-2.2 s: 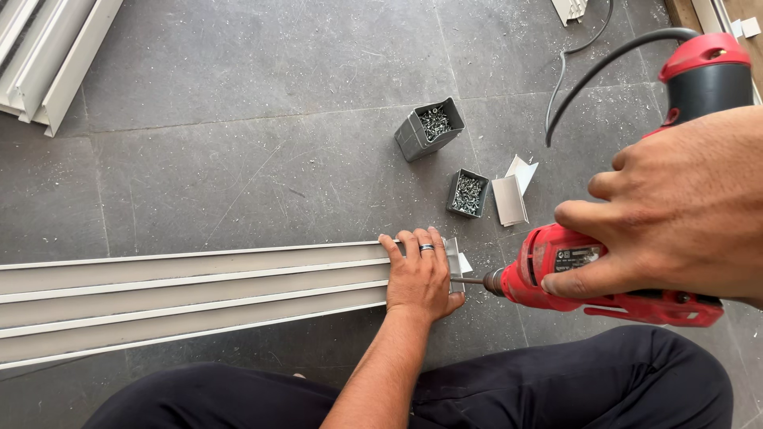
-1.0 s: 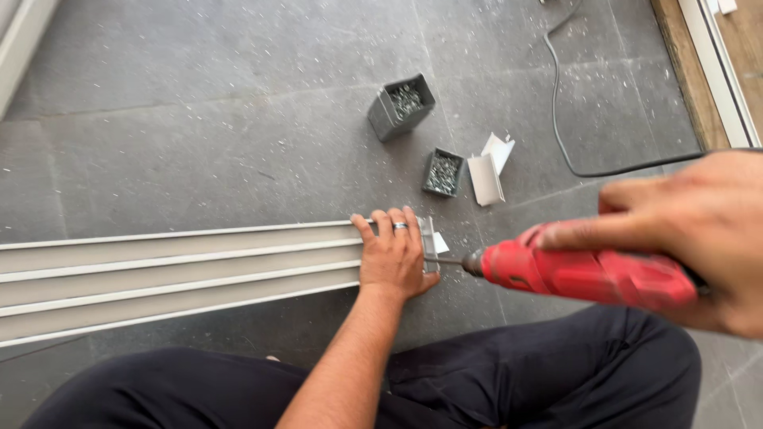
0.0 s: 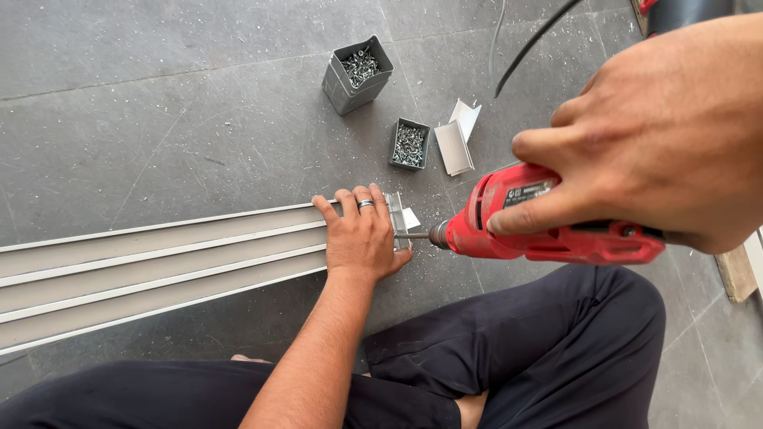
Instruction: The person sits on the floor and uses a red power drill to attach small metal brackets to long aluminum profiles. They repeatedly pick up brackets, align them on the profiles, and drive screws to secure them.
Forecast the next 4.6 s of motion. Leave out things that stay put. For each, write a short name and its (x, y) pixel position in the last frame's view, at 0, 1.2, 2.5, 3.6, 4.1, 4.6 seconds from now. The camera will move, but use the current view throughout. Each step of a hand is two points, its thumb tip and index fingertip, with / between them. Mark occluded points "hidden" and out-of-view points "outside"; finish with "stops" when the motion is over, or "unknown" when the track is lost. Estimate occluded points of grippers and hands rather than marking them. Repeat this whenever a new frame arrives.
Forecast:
red power drill: (542, 220) (554, 224) (489, 160) (531, 196) stops
long ribbed aluminum profile: (185, 268) (146, 268) outside hidden outside (107, 242)
left hand: (405, 254)/(369, 188) (406, 258)/(373, 187) outside unknown
right hand: (680, 206)/(502, 227) (678, 225)/(539, 230) (471, 193)/(499, 141) (354, 234)/(356, 179) outside (461, 210)/(425, 195)

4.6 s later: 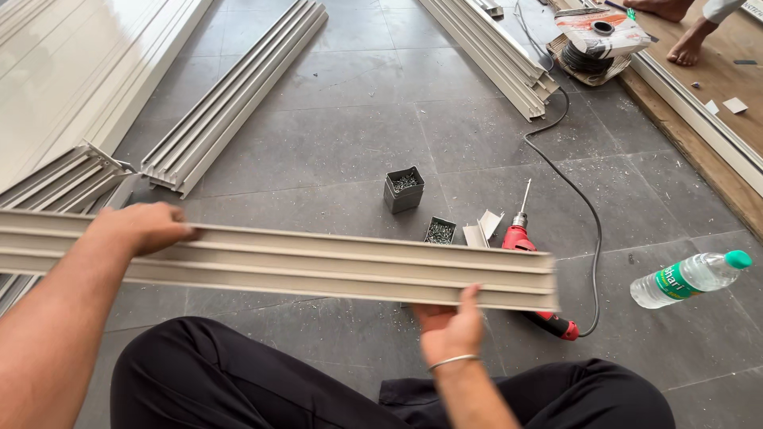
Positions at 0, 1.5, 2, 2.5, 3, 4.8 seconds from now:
long ribbed aluminum profile: (244, 260) (199, 257) (154, 297) (183, 310) (210, 305) hidden
left hand: (215, 238)/(192, 224) (323, 334)/(348, 270) (339, 344)/(351, 274) (320, 349)/(334, 275) (336, 339)/(342, 265) (358, 223)/(360, 226)
right hand: (477, 287)/(451, 274) (413, 299)/(424, 268) (397, 340)/(380, 275) (408, 295)/(409, 270) (455, 264)/(466, 252) unknown

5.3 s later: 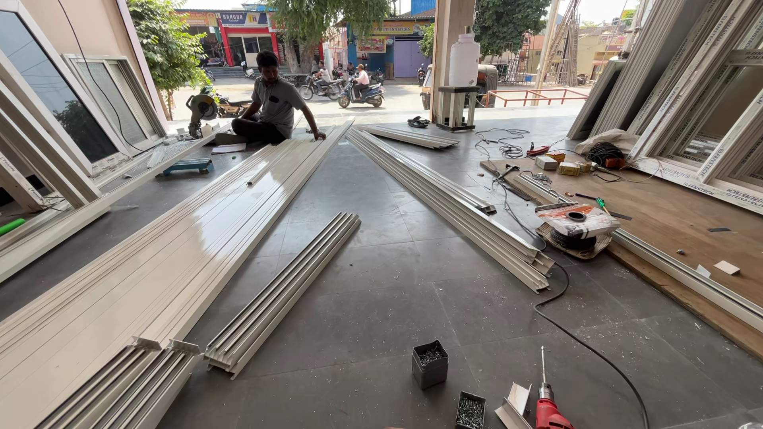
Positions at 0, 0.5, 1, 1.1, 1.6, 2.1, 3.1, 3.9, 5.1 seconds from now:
left hand: (381, 393)/(387, 396) (390, 392)/(397, 398) outside outside outside outside outside outside outside

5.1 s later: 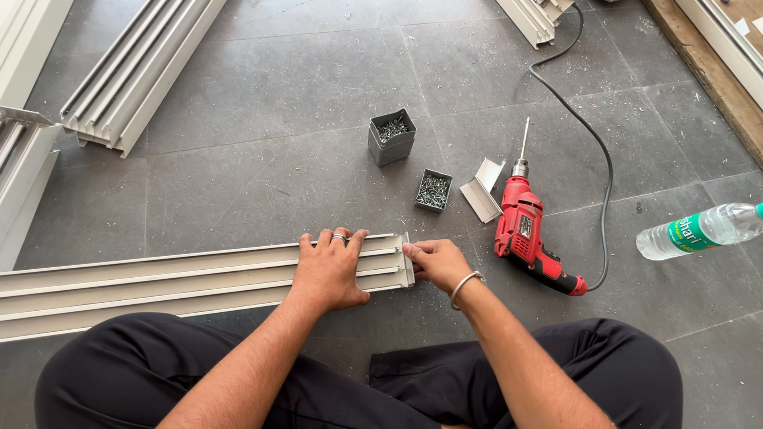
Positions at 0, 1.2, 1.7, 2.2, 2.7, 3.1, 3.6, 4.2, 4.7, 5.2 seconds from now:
long ribbed aluminum profile: (191, 285) (202, 290) (200, 284) (196, 285) (197, 284) (198, 271) (98, 281) (188, 279) (213, 281) (216, 281)
left hand: (358, 298)/(360, 231) (406, 296)/(396, 233) (394, 301)/(400, 232) (407, 303)/(395, 225) (409, 303)/(396, 228) (405, 298)/(397, 231) (414, 292)/(403, 229) (419, 301)/(398, 229) (409, 297)/(400, 236) (410, 299)/(399, 237)
right hand: (403, 243)/(396, 250) (417, 267)/(414, 249) (422, 268)/(417, 253) (419, 271)/(413, 253) (418, 271)/(410, 254) (417, 272)/(410, 255) (426, 262)/(420, 251) (418, 274)/(404, 258) (434, 198)/(432, 189) (434, 195)/(439, 194)

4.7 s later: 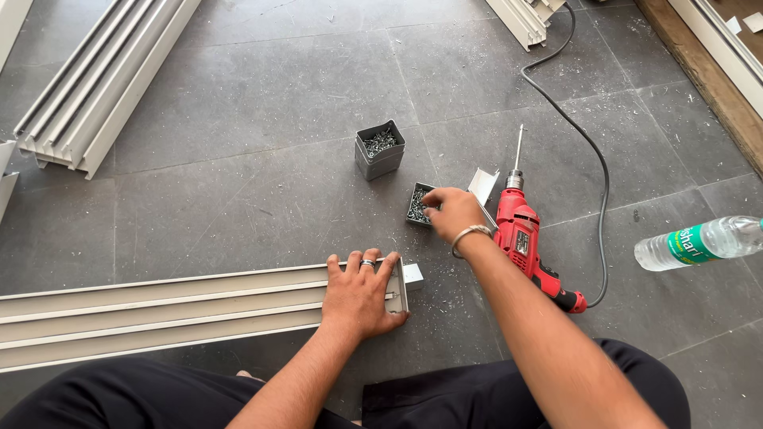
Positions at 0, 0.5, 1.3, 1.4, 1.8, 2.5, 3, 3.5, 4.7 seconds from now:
red power drill: (521, 242) (521, 242) (521, 242) (521, 242) (521, 242) (521, 242) (521, 242) (521, 242) (525, 285)
long ribbed aluminum profile: (191, 312) (194, 312) (214, 311) (216, 311) (216, 312) (217, 314) (216, 311) (212, 314) (200, 309)
small metal screw: hidden (425, 210) (519, 233) (522, 204) (478, 157) (478, 168) (478, 167) (478, 167) (470, 160)
right hand: (426, 210)/(424, 200) (426, 206)/(431, 205) (530, 213)/(534, 218) (524, 191)/(531, 193) (478, 155)/(475, 146) (473, 163)/(482, 168) (476, 165)/(481, 170) (475, 160)/(478, 164) (524, 348)/(528, 248)

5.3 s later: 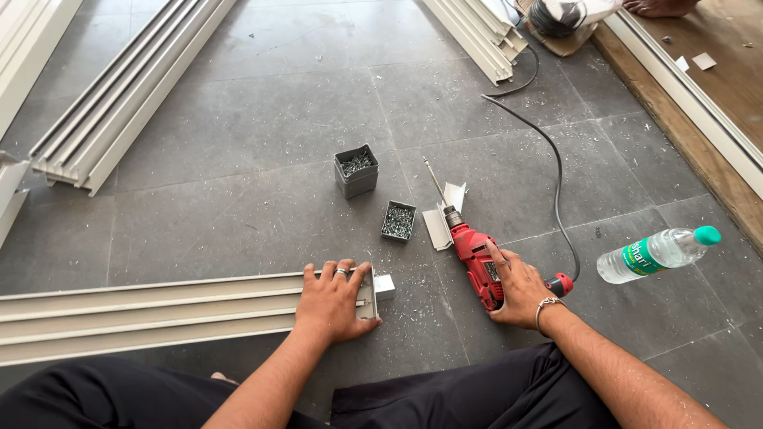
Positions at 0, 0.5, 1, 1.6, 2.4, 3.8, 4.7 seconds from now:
red power drill: (484, 268) (516, 241) (519, 259) (426, 239) (372, 201) (354, 211) (356, 220)
long ribbed aluminum profile: (173, 313) (151, 316) (166, 316) (172, 316) stops
small metal screw: (426, 161) (427, 126) (367, 269) (343, 276) hidden hidden hidden
right hand: (494, 314)/(488, 239) (541, 299)/(545, 219) (567, 276)/(542, 231) (445, 243)/(449, 218) (409, 246)/(409, 213) (396, 257)/(398, 213) (401, 272)/(393, 228)

